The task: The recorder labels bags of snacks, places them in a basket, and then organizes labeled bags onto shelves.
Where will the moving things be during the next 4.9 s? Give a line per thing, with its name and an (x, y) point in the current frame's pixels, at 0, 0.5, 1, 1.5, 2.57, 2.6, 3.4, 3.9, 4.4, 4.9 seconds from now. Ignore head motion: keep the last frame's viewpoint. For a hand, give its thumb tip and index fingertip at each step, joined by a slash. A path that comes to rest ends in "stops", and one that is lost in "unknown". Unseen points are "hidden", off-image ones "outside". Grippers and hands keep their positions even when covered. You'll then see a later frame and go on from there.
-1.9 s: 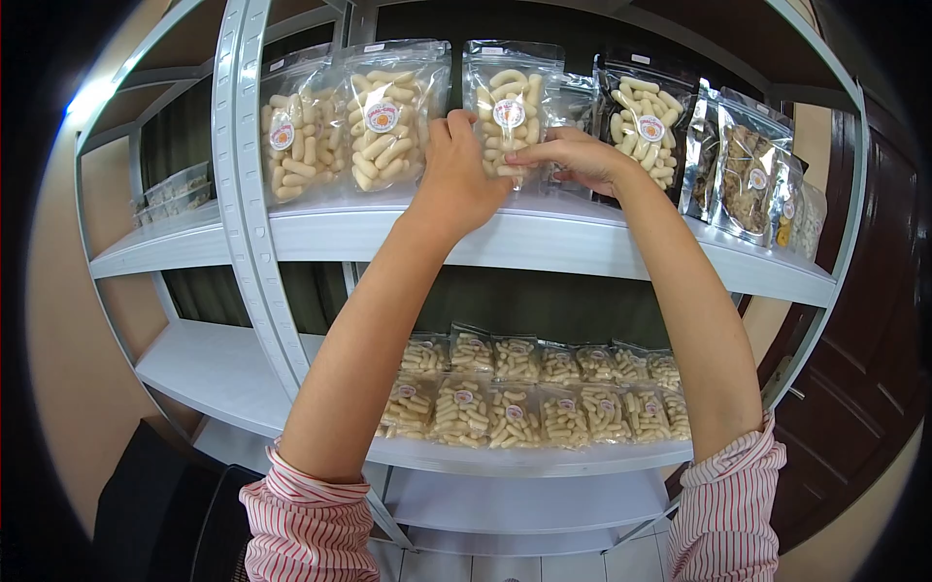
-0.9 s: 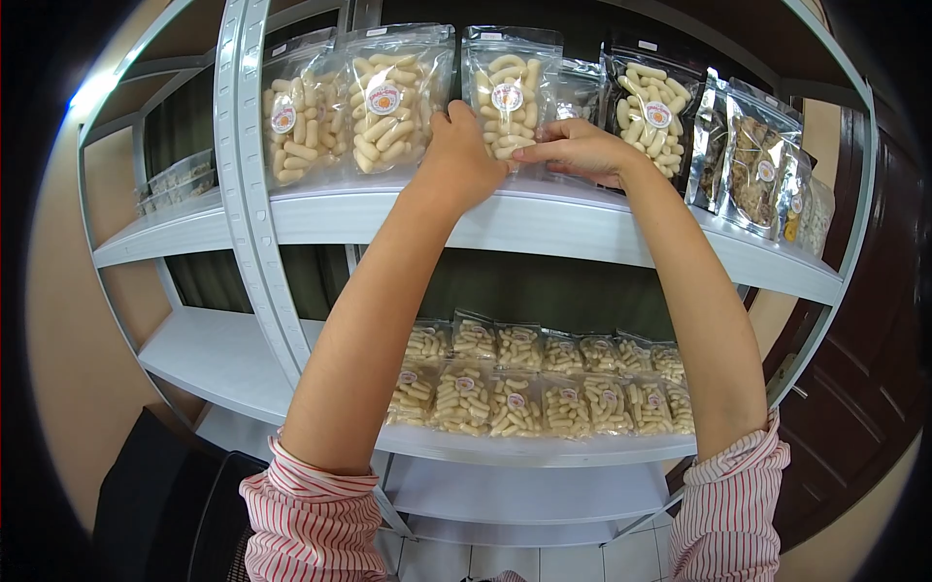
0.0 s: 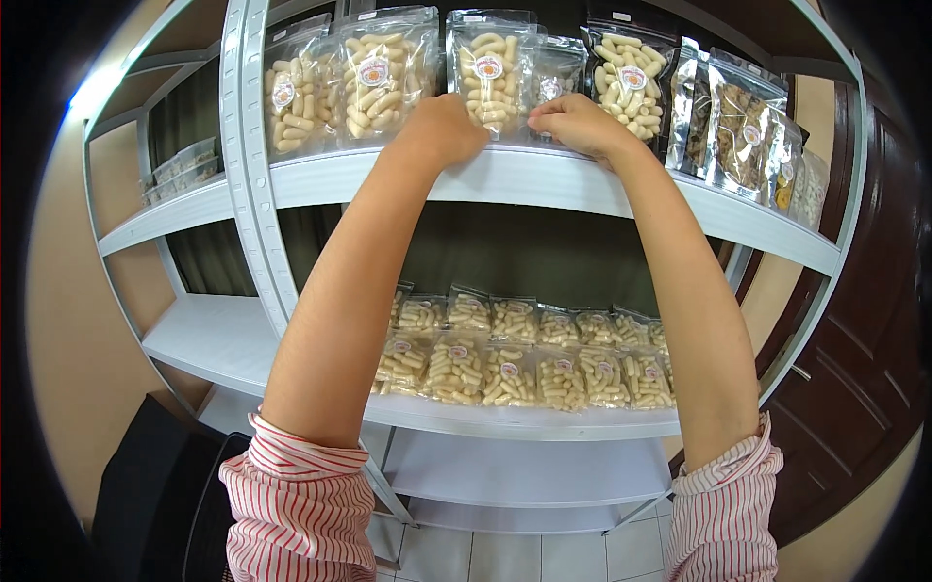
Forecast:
clear pouch of pale snack sticks: hidden hidden (255, 576) (255, 576) (267, 572) (266, 572) (232, 569) (225, 530) (350, 489) (254, 402)
clear pouch of pale snack sticks: hidden hidden outside outside outside outside (299, 559) (277, 518) (365, 473) (276, 382)
left hand: (486, 138)/(455, 125) (501, 294)/(461, 242) (388, 493)/(445, 470) (247, 570)/(241, 579) outside/(260, 577) outside/(260, 578) (244, 576)/(236, 574) (246, 536)/(222, 526) (404, 497)/(300, 460) (369, 349)/(269, 291)
right hand: (526, 126)/(531, 124) (548, 338)/(576, 309) (434, 564)/(427, 534) (392, 528)/(388, 522) (344, 536)/(334, 530) (333, 536)/(323, 531) (286, 542)/(285, 541) (260, 489)/(252, 473) (340, 457)/(331, 436) (265, 380)/(270, 351)

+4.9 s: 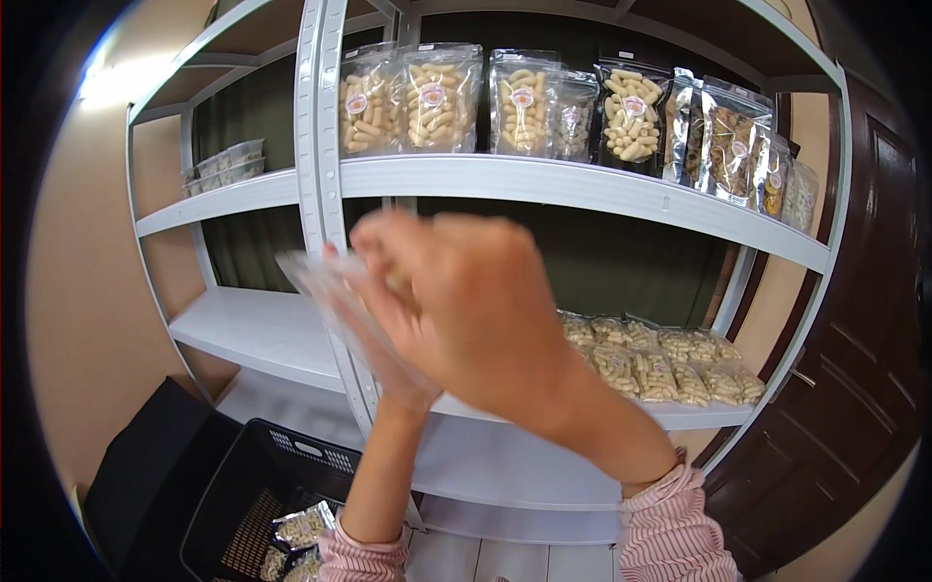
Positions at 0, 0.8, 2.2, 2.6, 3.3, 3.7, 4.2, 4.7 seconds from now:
clear pouch of pale snack sticks: (342, 313) (510, 60) (511, 104) (512, 104) (512, 102) (512, 101) hidden hidden
clear pouch of pale snack sticks: (358, 306) (522, 45) (544, 97) (544, 96) (547, 95) (550, 97) hidden hidden
left hand: (439, 283)/(361, 238) (555, 87)/(462, 52) (549, 139)/(472, 74) (548, 141)/(470, 78) (543, 142)/(473, 79) (545, 140)/(488, 77) (349, 303)/(283, 233) outside
right hand: (373, 278)/(383, 255) (533, 60)/(527, 66) (536, 119)/(541, 105) (531, 124)/(534, 111) (543, 129)/(570, 109) (556, 128)/(577, 89) (482, 254)/(501, 222) (292, 533)/(290, 529)

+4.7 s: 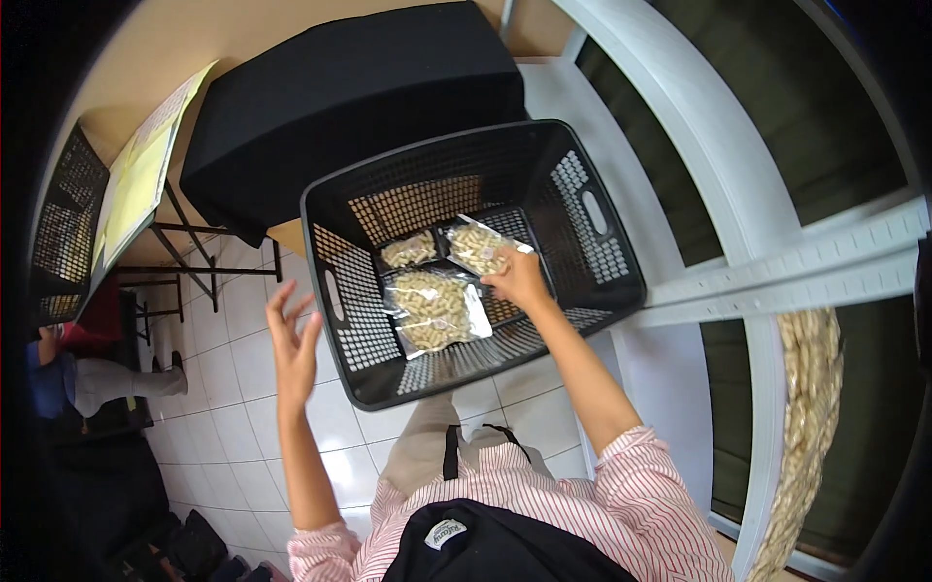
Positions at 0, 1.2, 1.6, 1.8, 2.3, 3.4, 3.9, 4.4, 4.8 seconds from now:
large clear pouch of pale snack sticks: (424, 295) (438, 250) (408, 319) (356, 353) (340, 362) (667, 488) (672, 442) (658, 446) (689, 505)
black pouch of pale snack sticks: (409, 250) (409, 250) (409, 250) (409, 250) (413, 233) (718, 445) (717, 400) (705, 404) (735, 467)
left hand: (317, 315)/(290, 284) (412, 318)/(383, 271) (405, 352)/(398, 325) (352, 362)/(336, 335) (330, 373)/(320, 344) (649, 483)/(680, 442) (649, 448)/(676, 399) (652, 441)/(665, 367) (699, 492)/(727, 434)
right hand: (489, 275)/(490, 265) (454, 269)/(452, 264) (440, 285)/(423, 275) (447, 251)/(458, 256) (439, 233)/(441, 234) (775, 579)/(831, 548) unknown

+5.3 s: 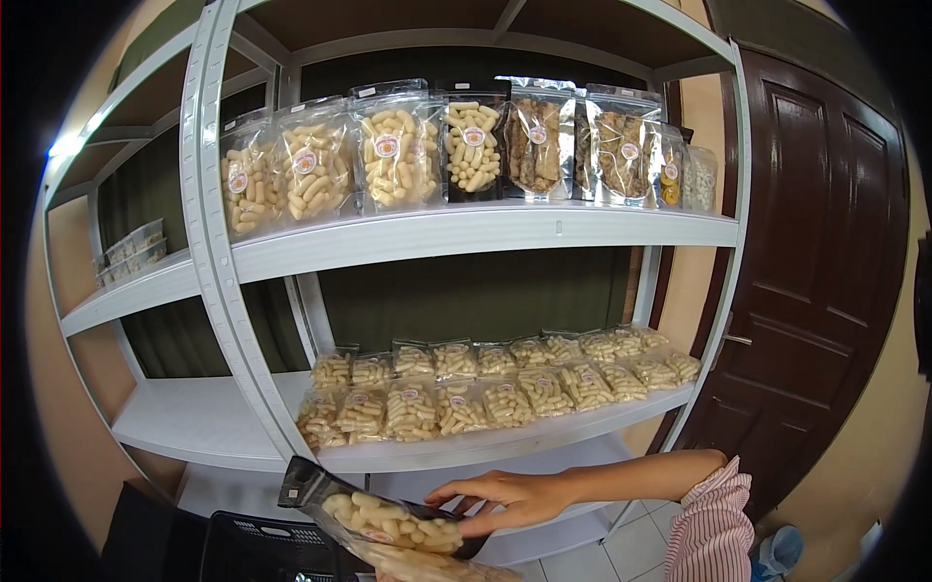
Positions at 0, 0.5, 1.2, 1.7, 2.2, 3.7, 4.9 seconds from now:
large clear pouch of pale snack sticks: (430, 565) (388, 567) (360, 536) (375, 526) (414, 423) (570, 138) hidden
black pouch of pale snack sticks: (386, 518) (404, 390) (496, 135) (491, 138) stops
left hand: (407, 548)/(389, 510) (382, 556)/(363, 518) (362, 561)/(346, 534) (381, 546)/(355, 514) (416, 456)/(398, 423) outside outside
right hand: (469, 534)/(431, 501) (453, 478)/(444, 450) (503, 179)/(512, 165) (503, 185)/(511, 172) (480, 494)/(464, 395) (582, 157)/(589, 153) (464, 355)/(465, 348)

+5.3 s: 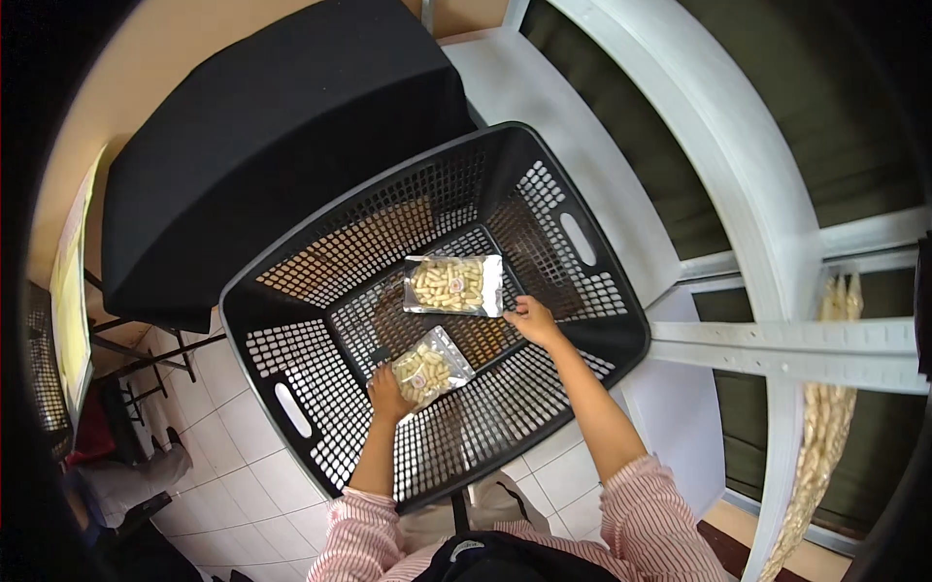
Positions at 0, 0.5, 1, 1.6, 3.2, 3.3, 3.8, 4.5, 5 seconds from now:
silver pouch of pale snack sticks: (425, 371) (422, 375) (511, 388) hidden hidden hidden hidden hidden hidden
silver pouch of pale snack sticks: (453, 285) (439, 275) (675, 373) hidden hidden hidden hidden hidden hidden
left hand: (416, 404)/(388, 365) (404, 404)/(385, 375) (500, 446)/(502, 335) unknown
right hand: (503, 316)/(516, 297) (476, 280)/(481, 277) (733, 326)/(731, 310) unknown

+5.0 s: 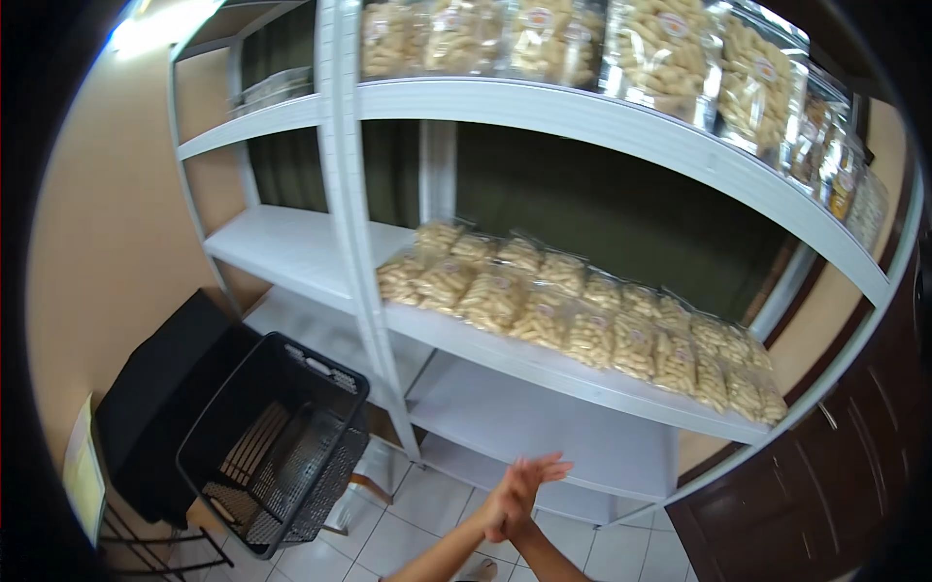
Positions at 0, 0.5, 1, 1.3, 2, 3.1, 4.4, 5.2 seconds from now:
left hand: (522, 455)/(568, 449) outside unknown
right hand: (473, 494)/(474, 460) outside unknown

